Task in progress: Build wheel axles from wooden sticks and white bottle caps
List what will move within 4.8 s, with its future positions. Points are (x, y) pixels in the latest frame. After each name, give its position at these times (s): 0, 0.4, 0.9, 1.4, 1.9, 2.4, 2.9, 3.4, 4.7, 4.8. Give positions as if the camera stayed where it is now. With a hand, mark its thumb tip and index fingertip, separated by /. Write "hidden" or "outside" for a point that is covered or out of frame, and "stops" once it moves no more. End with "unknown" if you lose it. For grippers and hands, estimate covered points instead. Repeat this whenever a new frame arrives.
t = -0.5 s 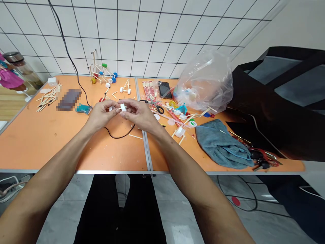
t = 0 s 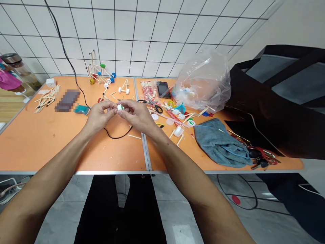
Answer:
left hand: (124, 110)/(116, 112) (125, 110)/(116, 112) (118, 105)/(113, 108) (125, 110)/(117, 111) (124, 112)/(115, 112) (123, 110)/(116, 111) (121, 113)/(114, 113) (123, 112)/(115, 112) (120, 112)/(116, 112) (120, 111)/(116, 112)
right hand: (113, 110)/(113, 108) (112, 109)/(113, 108) (116, 105)/(116, 99) (117, 106)/(116, 105) (117, 108)/(118, 105) (120, 107)/(118, 105) (119, 108)/(116, 107) (119, 107)/(118, 105) (120, 109)/(120, 106) (119, 109)/(120, 107)

